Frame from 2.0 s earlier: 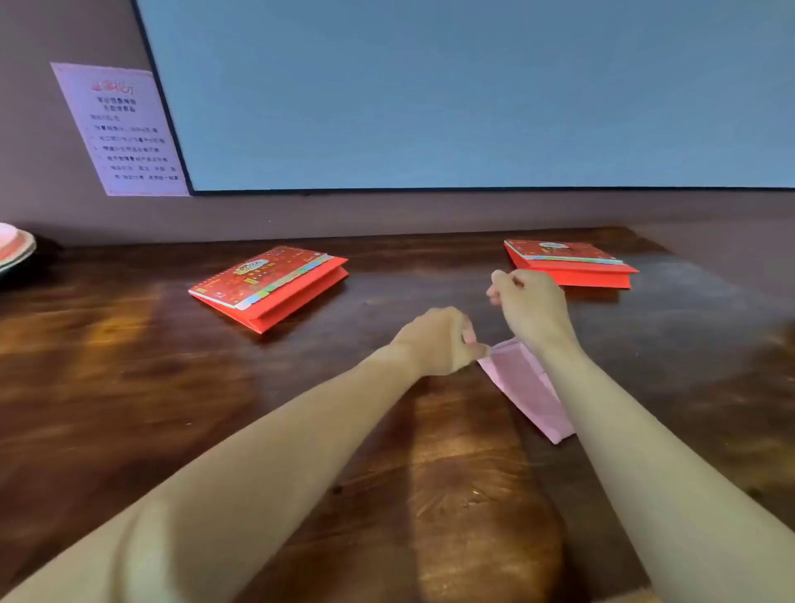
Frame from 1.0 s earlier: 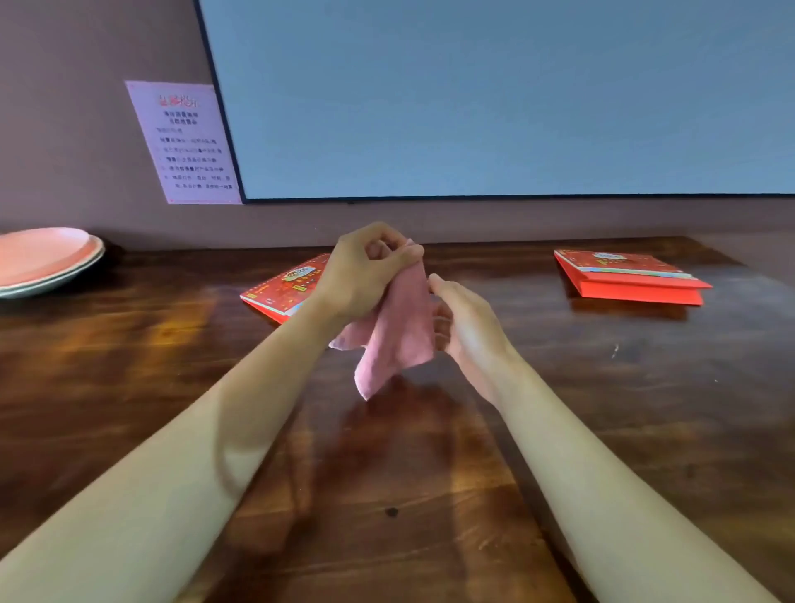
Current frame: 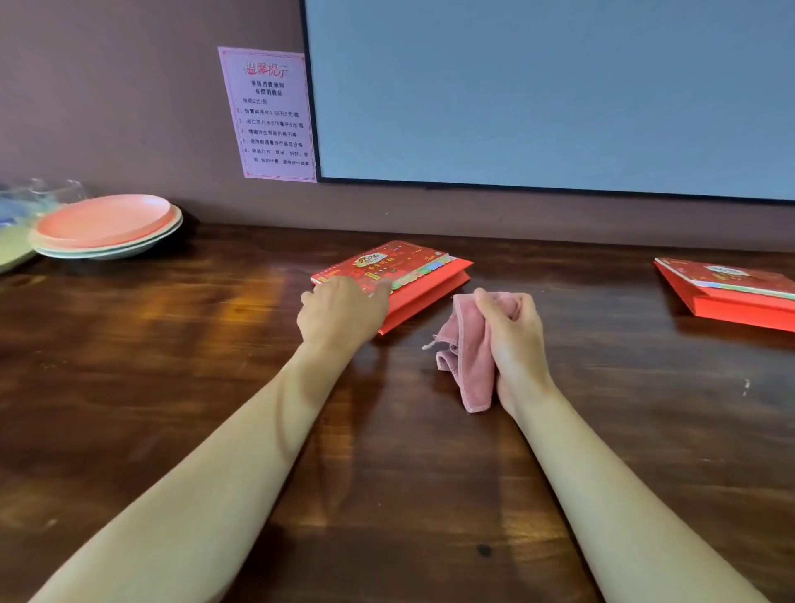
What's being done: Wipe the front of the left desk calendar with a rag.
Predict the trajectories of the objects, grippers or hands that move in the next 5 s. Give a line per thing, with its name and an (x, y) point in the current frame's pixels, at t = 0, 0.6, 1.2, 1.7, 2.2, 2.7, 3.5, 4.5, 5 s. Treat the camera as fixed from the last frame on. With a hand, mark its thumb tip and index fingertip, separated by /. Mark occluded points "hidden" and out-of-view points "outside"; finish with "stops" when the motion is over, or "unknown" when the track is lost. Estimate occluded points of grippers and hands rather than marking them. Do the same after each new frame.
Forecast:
pink rag: (472, 348) (471, 352) (452, 309) (384, 326) (419, 286) (405, 303) (384, 301) (361, 277) (336, 247)
red 2026 desk calendar: (397, 279) (383, 275) (384, 293) (365, 289) (387, 296) (376, 290) (371, 296) (345, 292) (345, 289)
left hand: (381, 278)/(340, 293) (363, 289)/(346, 296) (365, 331)/(363, 299) (338, 289)/(351, 293) (342, 290)/(360, 296) (337, 290)/(352, 290) (342, 293)/(355, 298) (337, 290)/(351, 292) (338, 287)/(354, 292)
right hand: (479, 293)/(487, 303) (467, 301)/(486, 300) (462, 300)/(447, 278) (390, 333)/(377, 310) (425, 271)/(424, 246) (409, 302)/(399, 272) (393, 305)/(374, 272) (360, 278)/(356, 237) (352, 258)/(325, 219)

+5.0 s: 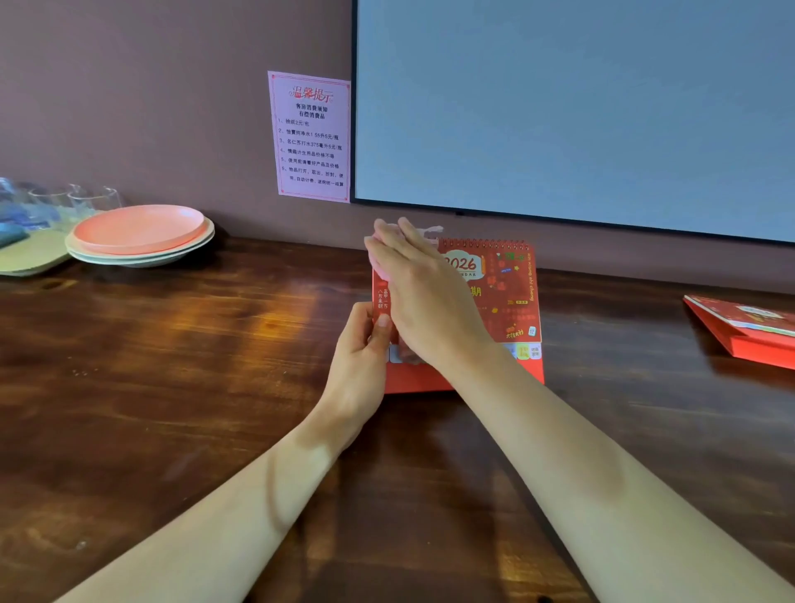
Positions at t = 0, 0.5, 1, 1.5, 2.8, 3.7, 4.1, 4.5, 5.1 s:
pink rag: (383, 267) (398, 291) (462, 300) (411, 345) (415, 301) (442, 382) (468, 367) (449, 387) (420, 383)
red 2026 desk calendar: (457, 315) (458, 314) (447, 314) (456, 316) (426, 306) (407, 298) (401, 290) (397, 287) (419, 307)
left hand: (383, 307)/(398, 314) (385, 312)/(398, 316) (378, 309)/(390, 316) (379, 314)/(395, 317) (358, 310)/(372, 312) (331, 305)/(349, 307) (321, 302)/(341, 303) (317, 299)/(336, 301) (330, 307)/(353, 312)
right hand: (398, 279)/(373, 239) (417, 297)/(389, 260) (493, 262)/(485, 240) (425, 313)/(403, 276) (432, 319)/(412, 292) (444, 350)/(435, 317) (473, 330)/(467, 315) (457, 343)/(442, 342) (413, 326)/(400, 292)

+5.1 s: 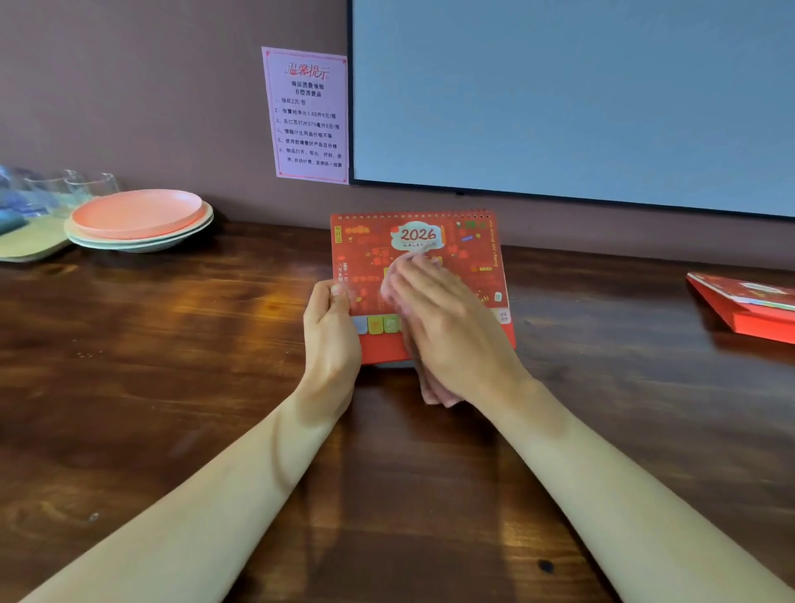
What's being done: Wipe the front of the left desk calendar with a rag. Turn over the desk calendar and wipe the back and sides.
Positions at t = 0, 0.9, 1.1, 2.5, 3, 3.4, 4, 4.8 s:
pink rag: (422, 361) (431, 347) (452, 325) (414, 381) (445, 353) (457, 344) (459, 386) (491, 380)
red 2026 desk calendar: (420, 286) (411, 279) (416, 280) (396, 272) (395, 273) (380, 258) (428, 256) (402, 301)
left hand: (331, 287)/(354, 292) (321, 282)/(345, 289) (325, 284)/(351, 292) (330, 289)/(350, 292) (323, 282)/(336, 285) (333, 266)/(341, 267) (442, 322)/(458, 282) (336, 270)/(332, 288)
right hand: (414, 305)/(401, 270) (439, 303)/(432, 266) (465, 262)/(469, 223) (425, 327)/(406, 302) (453, 334)/(456, 290) (494, 300)/(470, 288) (449, 266)/(419, 278) (505, 291)/(501, 264)

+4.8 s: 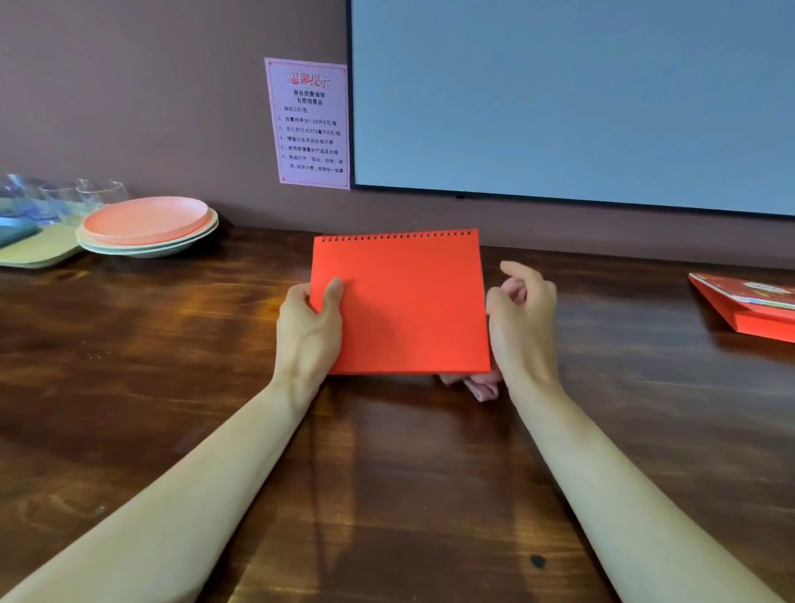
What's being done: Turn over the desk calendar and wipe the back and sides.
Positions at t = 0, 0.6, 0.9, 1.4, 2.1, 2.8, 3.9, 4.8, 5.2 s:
pink rag: (487, 379) (474, 307) (466, 300) (434, 367) (376, 348) (408, 345) (381, 368) (395, 380) (448, 345)
red 2026 desk calendar: (400, 302) (421, 308) (428, 308) (386, 305) (405, 291) (442, 313) (421, 301) (394, 275) (403, 292)
left hand: (334, 273)/(331, 290) (334, 277)/(347, 293) (339, 279)/(354, 296) (308, 281)/(331, 294) (313, 284)/(335, 292) (358, 282)/(374, 296) (353, 298)/(365, 290) (329, 298)/(338, 303) (325, 286)/(335, 279)
right hand: (500, 291)/(496, 265) (395, 309)/(384, 282) (396, 268)/(396, 239) (431, 341)/(427, 333) (391, 355)/(373, 334) (409, 272)/(414, 232) (365, 321)/(343, 278) (394, 356)/(368, 331) (465, 305)/(451, 283)

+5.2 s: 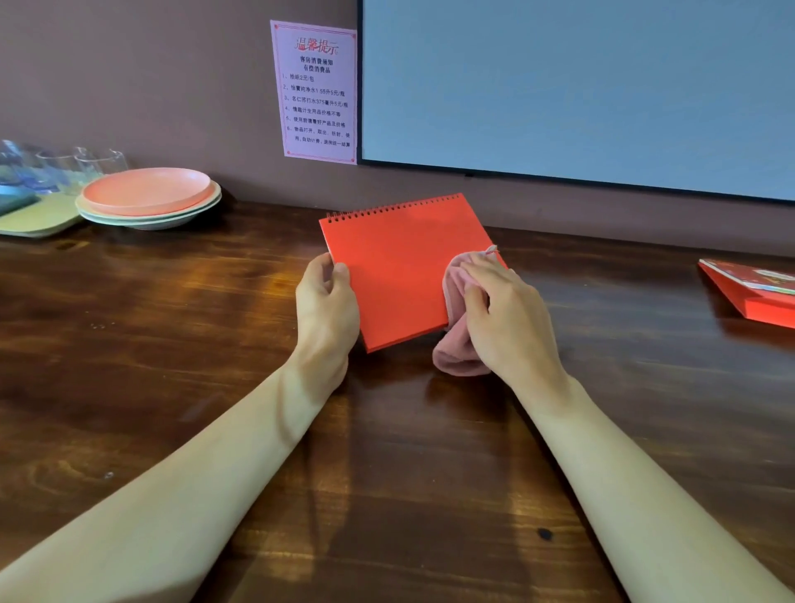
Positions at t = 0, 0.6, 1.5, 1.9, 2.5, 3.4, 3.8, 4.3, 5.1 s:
pink rag: (457, 323) (457, 324) (477, 347) (476, 346) (410, 313) (476, 349) (462, 349) (481, 346) (475, 346)
red 2026 desk calendar: (412, 269) (415, 291) (417, 279) (417, 276) (468, 283) (441, 275) (441, 271) (432, 273) (414, 260)
left hand: (333, 260)/(343, 253) (336, 267)/(367, 265) (356, 277)/(360, 267) (376, 264)/(361, 259) (386, 267)/(401, 293) (369, 266)/(390, 276) (364, 268)/(384, 276) (349, 259)/(370, 271) (365, 249)/(373, 263)
right hand: (476, 283)/(461, 261) (452, 276)/(455, 241) (506, 291)/(495, 289) (515, 285)/(510, 285) (407, 302)/(394, 276) (500, 291)/(480, 282) (471, 298)/(445, 275) (525, 304)/(504, 291) (475, 272)/(475, 234)

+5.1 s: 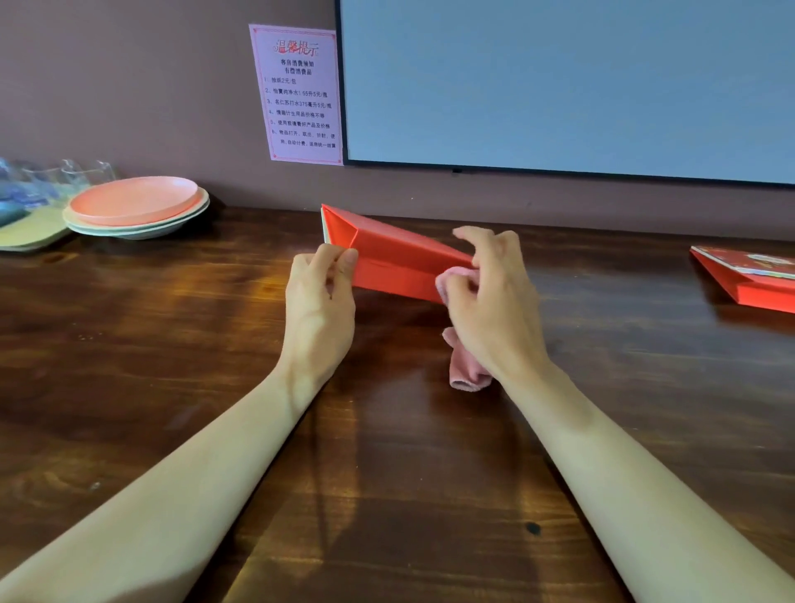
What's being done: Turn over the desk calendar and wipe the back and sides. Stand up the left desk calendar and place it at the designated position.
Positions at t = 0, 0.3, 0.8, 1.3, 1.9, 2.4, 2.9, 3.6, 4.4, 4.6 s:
pink rag: (462, 342) (460, 367) (456, 366) (458, 344) (475, 350) (468, 357) (511, 335) (483, 289) (483, 297) (482, 298)
red 2026 desk calendar: (397, 259) (402, 235) (409, 222) (410, 234) (419, 215) (398, 211) (440, 216) (437, 201) stops
left hand: (348, 250)/(357, 263) (376, 264)/(375, 266) (420, 296)/(411, 273) (336, 259)/(339, 253) (329, 238)/(331, 262) (330, 240)/(329, 250) (376, 243)/(366, 250) (385, 225)/(376, 219) (372, 214)/(368, 220) (375, 217)/(371, 224)
right hand: (459, 268)/(458, 230) (390, 251)/(418, 232) (436, 262)/(442, 244) (469, 252)/(464, 239) (492, 267)/(467, 285) (490, 265)/(478, 275) (494, 246)/(502, 247) (488, 210)/(488, 209) (494, 221)/(495, 223) (494, 223)/(497, 220)

